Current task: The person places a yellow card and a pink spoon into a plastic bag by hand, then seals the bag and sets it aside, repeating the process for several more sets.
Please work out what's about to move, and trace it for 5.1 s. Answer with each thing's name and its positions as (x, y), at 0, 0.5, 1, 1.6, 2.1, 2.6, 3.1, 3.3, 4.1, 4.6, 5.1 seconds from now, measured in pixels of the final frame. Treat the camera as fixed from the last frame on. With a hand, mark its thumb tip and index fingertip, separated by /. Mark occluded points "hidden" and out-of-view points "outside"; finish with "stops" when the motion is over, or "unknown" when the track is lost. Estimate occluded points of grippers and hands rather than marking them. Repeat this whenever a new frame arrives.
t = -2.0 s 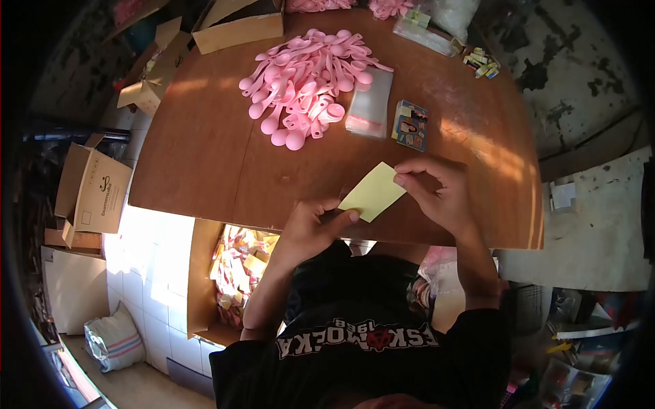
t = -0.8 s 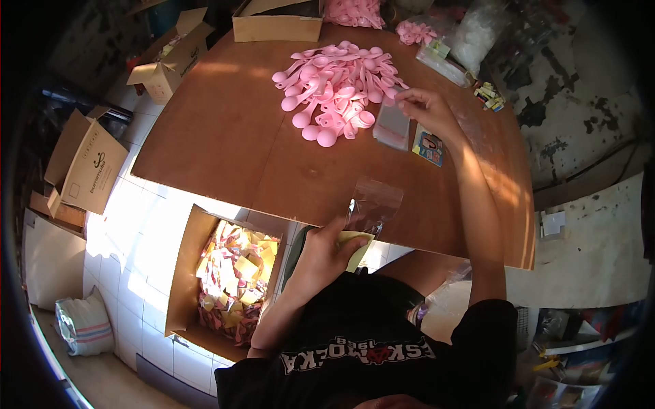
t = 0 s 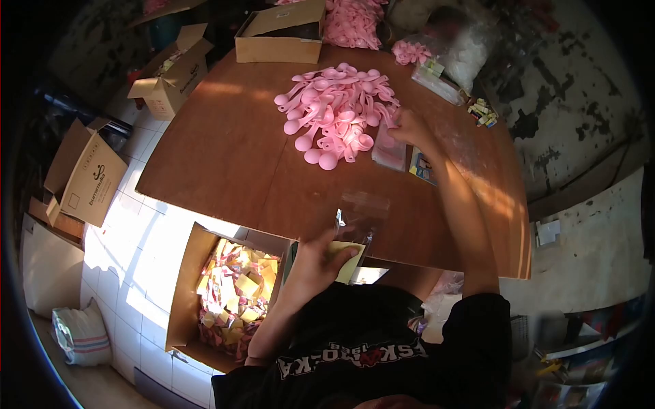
yellow card: (347, 260) (363, 249) (381, 239) (399, 239) (394, 231) (396, 221) (400, 218) (405, 219) (420, 174) hidden hidden
clear plastic bag: (357, 227) (374, 217) (391, 211) (409, 216) (410, 210) (412, 204) (407, 200) (409, 203) (415, 160) (405, 178) (395, 170)
pink plastic spoon: (391, 118) (389, 171) (459, 182) (441, 197) (459, 178) (441, 182) (426, 186) (428, 188) (412, 163) (401, 167) (389, 172)
left hand: (354, 252)/(350, 228) (372, 239)/(368, 216) (389, 229)/(383, 205) (407, 232)/(404, 206) (397, 231)/(398, 197) (404, 226)/(406, 186) (409, 218)/(408, 182) (411, 222)/(412, 190) (417, 171)/(412, 139) (397, 178)/(402, 165) (377, 162)/(382, 150)
right hand: (389, 133)/(395, 123) (382, 153)/(388, 148) (473, 172)/(480, 150) (459, 185)/(453, 175) (469, 176)/(485, 165) (450, 173)/(458, 160) (435, 180)/(440, 166) (438, 180)/(437, 168) (429, 159)/(425, 150) (415, 170)/(415, 157) (509, 146)/(504, 150)

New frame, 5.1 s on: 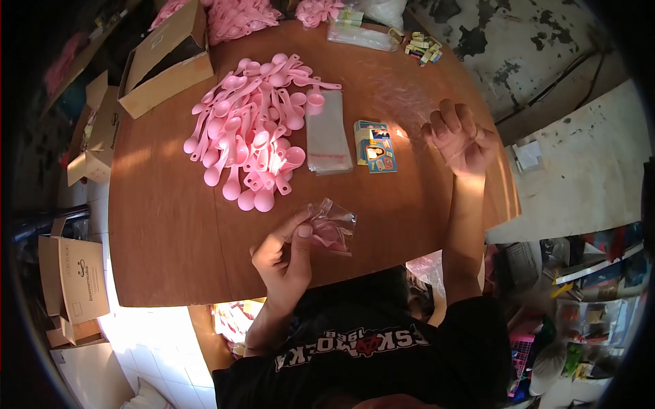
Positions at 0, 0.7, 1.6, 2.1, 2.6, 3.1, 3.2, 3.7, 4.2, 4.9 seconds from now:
yellow card: hidden hidden (347, 236) (351, 242) (345, 247) (302, 323) (275, 340) hidden hidden hidden
clear plastic bag: (332, 227) (329, 228) (346, 219) (351, 226) (346, 231) (308, 314) (277, 334) hidden hidden hidden
pink plastic spoon: (325, 233) (318, 228) (333, 215) (336, 214) (331, 219) (296, 306) hidden hidden hidden hidden
clear plastic bag: hidden hidden (328, 134) (328, 134) (328, 134) (328, 134) (328, 134) (322, 136) (337, 148) (325, 234)
left hand: (307, 228)/(308, 207) (328, 232)/(311, 200) (335, 214)/(329, 195) (323, 210)/(328, 198) (313, 217)/(326, 214) (302, 320)/(297, 303) (277, 331)/(274, 316) (314, 331)/(316, 317) (330, 222)/(334, 188) (308, 233)/(301, 225)
right hand: (478, 130)/(470, 135) (340, 213)/(338, 202) (357, 208)/(350, 200) (366, 200)/(361, 193) (365, 207)/(358, 205) (370, 250)/(360, 214) (377, 244)/(365, 217) (333, 147)/(332, 144) (360, 158)/(359, 158) (389, 171)/(385, 158)

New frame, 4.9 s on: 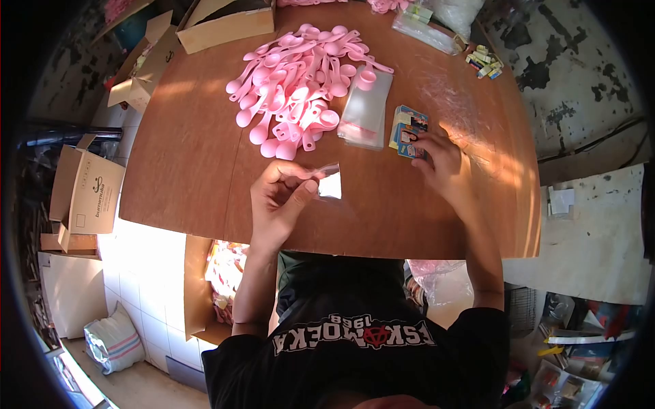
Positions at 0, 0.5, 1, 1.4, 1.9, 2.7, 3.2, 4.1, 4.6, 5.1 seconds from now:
yellow card: (412, 134) (401, 153) (356, 184) (346, 220) (322, 220) (312, 225) (308, 216) (338, 217) (350, 224) (364, 233)
clear plastic bag: (331, 190) (338, 197) (338, 213) (345, 207) (333, 184) (321, 186) (314, 177) (338, 191) (359, 190) (362, 214)
pink plastic spoon: (365, 75) (365, 75) (365, 75) (365, 75) (365, 75) (358, 108) (369, 110) (348, 184) (364, 199) (370, 206)
left hand: (314, 184)/(309, 175) (335, 185)/(331, 163) (347, 199)/(343, 167) (353, 205)/(356, 175) (337, 208)/(329, 178) (326, 208)/(319, 181) (323, 201)/(311, 174) (356, 208)/(347, 167) (358, 189)/(354, 163) (365, 207)/(369, 184)
right hand: (418, 160)/(418, 145) (436, 151)/(438, 137) (383, 177)/(386, 164) (367, 206)/(359, 193) (367, 114)/(358, 102) (371, 105)/(360, 94) (389, 116)/(384, 105) (357, 175)/(354, 160) (375, 182)/(366, 173) (390, 192)/(390, 186)

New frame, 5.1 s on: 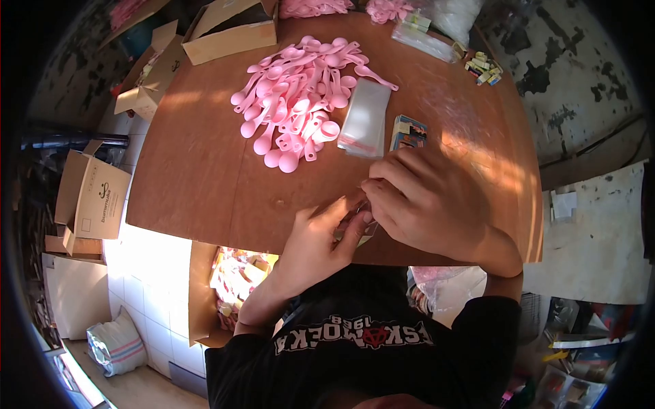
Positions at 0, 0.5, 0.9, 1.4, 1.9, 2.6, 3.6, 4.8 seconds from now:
yellow card: (360, 238) (356, 232) (359, 235) (363, 240) (358, 212) (364, 217) (367, 234) hidden
clear plastic bag: (358, 220) (363, 208) (373, 221) (367, 213) (367, 192) (363, 195) (370, 216) hidden
pink plastic spoon: (363, 212) (350, 214) (355, 217) (361, 220) (358, 204) (354, 188) (361, 198) hidden
left hand: (362, 214)/(365, 192) (346, 204)/(352, 189) (368, 216)/(374, 195) (333, 210)/(335, 194) (344, 188)/(343, 176) (355, 195)/(357, 177) (341, 195)/(353, 193) (167, 232)/(157, 225)
right hand: (385, 199)/(384, 193) (469, 169)/(471, 162) (394, 204)/(396, 195) (536, 179)/(525, 170) (426, 179)/(419, 149) (384, 190)/(381, 180) (394, 198)/(385, 194) (365, 129)/(368, 126)

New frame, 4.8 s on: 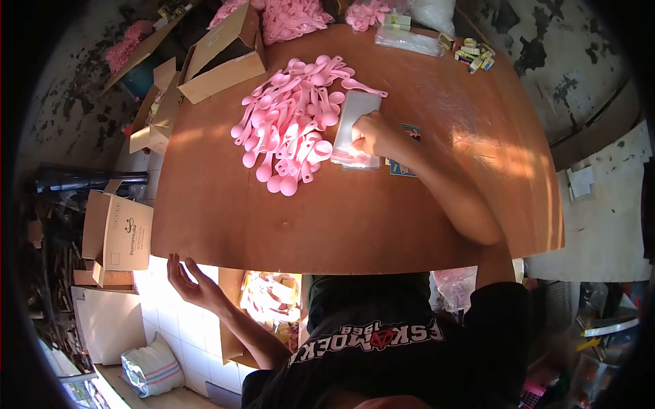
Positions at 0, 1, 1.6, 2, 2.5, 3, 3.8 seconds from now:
yellow card: (405, 153) (405, 153) (405, 153) (398, 147) (405, 146) (382, 162) (352, 191)
clear plastic bag: (356, 129) (351, 141) (363, 167) (351, 168) (350, 172) (354, 191) (349, 181)
left hand: (185, 260)/(176, 255) (350, 157)/(341, 140) (355, 173)/(356, 166) (340, 154)/(346, 152) (345, 161)/(349, 161) (359, 182)/(363, 180) (362, 179)/(368, 170)
right hand: (356, 142)/(360, 139) (368, 147)/(369, 148) (382, 157)/(382, 153) (408, 174)/(407, 154) (427, 140)/(424, 139) (402, 154)/(406, 144) (375, 189)/(373, 177)

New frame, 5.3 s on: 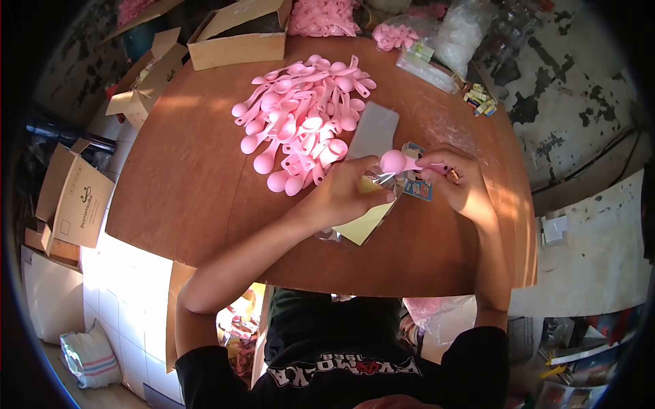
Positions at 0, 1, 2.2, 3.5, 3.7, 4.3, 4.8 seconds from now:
yellow card: (365, 214) (369, 211) (380, 225) (378, 203) (386, 212) (390, 198) (384, 204)
clear plastic bag: (368, 199) (375, 193) (393, 200) (385, 184) (391, 188) (395, 181) (386, 192)
pink plastic spoon: (414, 165) (402, 158) (408, 211) (402, 191) (408, 203) (413, 176) (404, 179)
left hand: (395, 199)/(392, 174) (395, 177)/(397, 163) (393, 180)/(400, 162) (385, 161)/(387, 161) (395, 172)/(393, 159) (394, 194)/(392, 168) (377, 165)/(380, 165)
right hand: (427, 174)/(421, 164) (407, 155)/(412, 135) (414, 168)/(416, 157) (462, 160)/(454, 141) (409, 185)/(411, 175) (422, 174)/(413, 157) (411, 177)/(403, 169)

